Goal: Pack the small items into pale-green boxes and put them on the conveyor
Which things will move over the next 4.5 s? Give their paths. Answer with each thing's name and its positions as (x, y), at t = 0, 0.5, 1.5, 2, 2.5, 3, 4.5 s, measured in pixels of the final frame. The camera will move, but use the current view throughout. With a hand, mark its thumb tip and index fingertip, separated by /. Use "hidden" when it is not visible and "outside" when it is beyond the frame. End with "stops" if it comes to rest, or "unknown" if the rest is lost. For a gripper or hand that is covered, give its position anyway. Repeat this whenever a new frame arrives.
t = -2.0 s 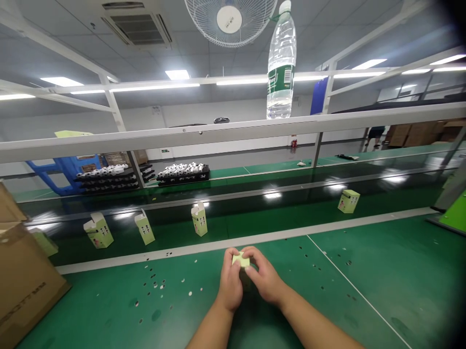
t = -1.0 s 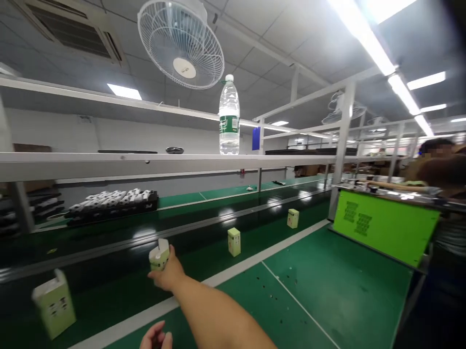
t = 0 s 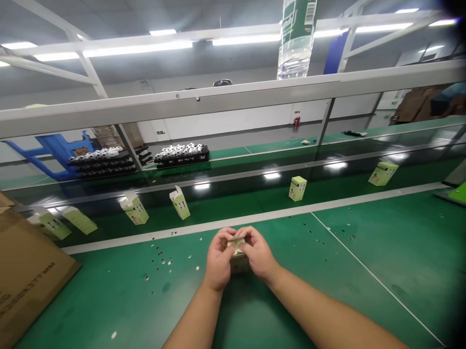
pale-green box: (237, 250) (239, 258) (223, 267) (256, 196) (280, 200) stops
pale-green box: (180, 204) (180, 204) (180, 204) (180, 204) (200, 203) (194, 262) (224, 249)
left hand: (234, 245)/(233, 239) (234, 247)/(235, 242) (230, 249)/(233, 241) (231, 239)/(230, 230) (218, 234)/(219, 229) (216, 239)/(228, 232) (220, 235)/(227, 237)
right hand: (241, 245)/(242, 240) (241, 248)/(235, 245) (240, 270)/(230, 253) (267, 188)/(269, 180) (217, 201)/(224, 193) (236, 234)/(226, 231) (233, 237)/(232, 237)

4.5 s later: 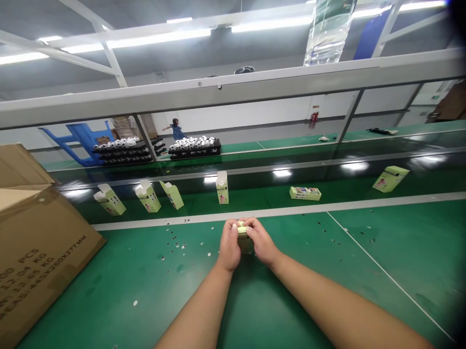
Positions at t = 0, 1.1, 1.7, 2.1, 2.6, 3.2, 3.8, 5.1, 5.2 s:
pale-green box: (244, 236) (340, 182) stops
pale-green box: (222, 187) (222, 187) (223, 223) (235, 226) (236, 229) (234, 229) (253, 204) (290, 186) (290, 186)
pale-green box: (173, 195) (173, 195) (173, 195) (173, 195) (173, 195) (173, 195) (173, 195) (222, 223) (232, 223)
left hand: (234, 225)/(240, 228) (239, 225)/(236, 219) (218, 223)/(229, 211) (227, 219)/(232, 213) (227, 224)/(236, 226) (232, 223)/(237, 223) (236, 224)/(230, 215) (230, 219)/(231, 215) (235, 223)/(237, 215)
right hand: (247, 228)/(245, 228) (250, 187)/(254, 172) (239, 225)/(234, 216) (241, 219)/(235, 216) (243, 227)/(236, 226) (241, 229)/(234, 224) (260, 207)/(257, 192) (244, 222)/(243, 209) (249, 217)/(239, 214)

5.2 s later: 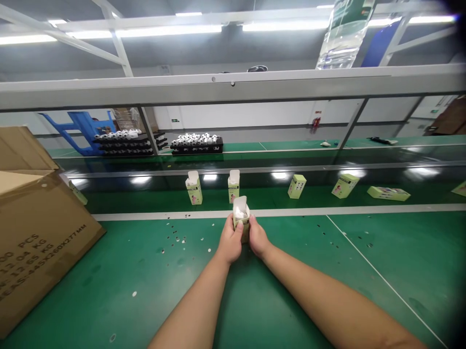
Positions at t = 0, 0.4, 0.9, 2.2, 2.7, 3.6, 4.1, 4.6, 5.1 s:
pale-green box: (241, 218) (246, 225) (250, 228) (259, 228) (308, 190) (383, 190) stops
pale-green box: (234, 185) (234, 185) (234, 185) (234, 185) (234, 185) (246, 218) (256, 230) (262, 237) (257, 241)
left hand: (238, 220)/(239, 212) (238, 223)/(239, 214) (240, 225)/(237, 222) (232, 224)/(231, 214) (244, 225)/(239, 216) (247, 226)/(241, 214) (234, 224)/(249, 220) (239, 230)/(244, 228) (241, 228)/(243, 227)
right hand: (251, 215)/(241, 212) (243, 221)/(239, 215) (249, 229)/(241, 222) (244, 245)/(238, 226) (308, 193)/(312, 178) (241, 239)/(244, 213) (253, 223)/(243, 222) (256, 236)/(251, 232) (251, 238)/(243, 231)

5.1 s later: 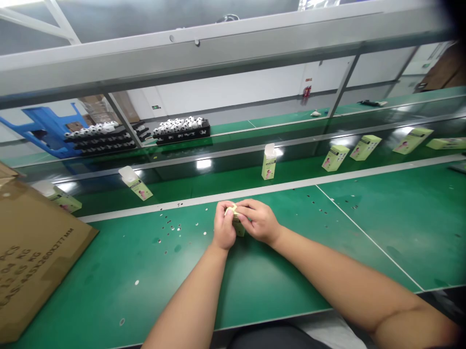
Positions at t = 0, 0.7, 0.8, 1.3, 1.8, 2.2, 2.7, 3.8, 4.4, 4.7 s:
pale-green box: (237, 220) (298, 186) (309, 157) (391, 141) stops
pale-green box: (269, 162) (269, 162) (269, 162) (296, 149) (226, 202) (220, 207) (230, 213) (232, 218) (222, 224) (224, 219)
left hand: (230, 209)/(233, 208) (236, 207)/(237, 201) (241, 209)/(242, 205) (239, 206)/(241, 207) (237, 206)/(229, 195) (224, 205)/(226, 199) (226, 204)/(234, 197) (228, 208)/(232, 208) stops
right hand: (240, 217)/(232, 212) (292, 185)/(287, 173) (307, 164)/(310, 152) (288, 160)/(305, 147) (230, 216)/(231, 194) (231, 219)/(231, 198) (236, 207)/(232, 197) (239, 217)/(231, 211) (241, 222)/(232, 211) (240, 221)/(236, 204)

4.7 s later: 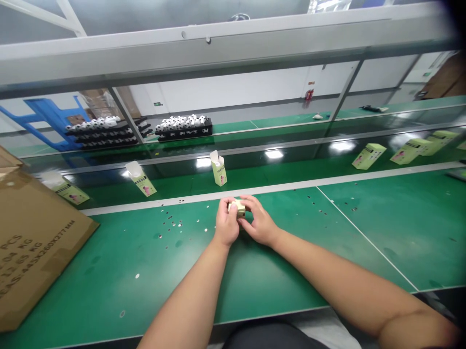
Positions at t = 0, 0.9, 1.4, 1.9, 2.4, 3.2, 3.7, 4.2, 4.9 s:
pale-green box: (237, 209) (256, 207) (255, 204) (290, 160) (365, 142) stops
pale-green box: (218, 169) (218, 169) (218, 169) (218, 169) (233, 180) (236, 205) (238, 207) (236, 205) (264, 162)
left hand: (234, 204)/(237, 203) (246, 213)/(255, 208) (247, 214)/(253, 202) (248, 215)/(254, 211) (235, 203)/(226, 191) (229, 201)/(233, 193) (235, 208)/(234, 204) (225, 203)/(231, 203) (233, 204)/(228, 195)
right hand: (242, 219)/(239, 201) (247, 217)/(243, 192) (253, 206)/(250, 184) (287, 158)/(293, 146) (231, 188)/(234, 174) (234, 203)/(229, 193) (243, 206)/(233, 203) (235, 207)/(229, 206) (264, 174)/(265, 159)

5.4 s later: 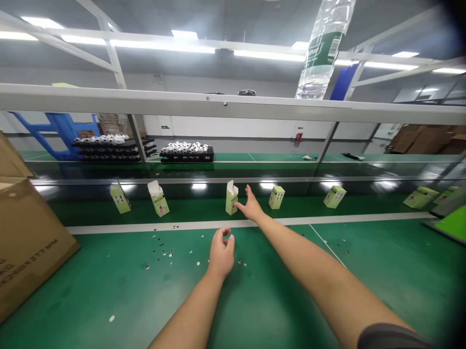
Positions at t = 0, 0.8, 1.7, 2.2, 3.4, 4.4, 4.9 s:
pale-green box: (232, 198) (230, 238) (232, 246) (231, 246) (290, 200) stops
pale-green box: (158, 198) (158, 198) (158, 198) (158, 198) (213, 197) (225, 236) (229, 240)
left hand: (231, 235)/(230, 229) (222, 231)/(229, 226) (229, 234)/(228, 231) (224, 232)/(227, 233) (218, 229)/(212, 220) (213, 227)/(222, 222) (219, 231)/(221, 230)
right hand: (238, 203)/(247, 185) (234, 226)/(225, 224) (234, 238)/(228, 235) (233, 247)/(224, 236) (210, 204)/(217, 192) (229, 224)/(220, 221) (227, 228)/(226, 229)

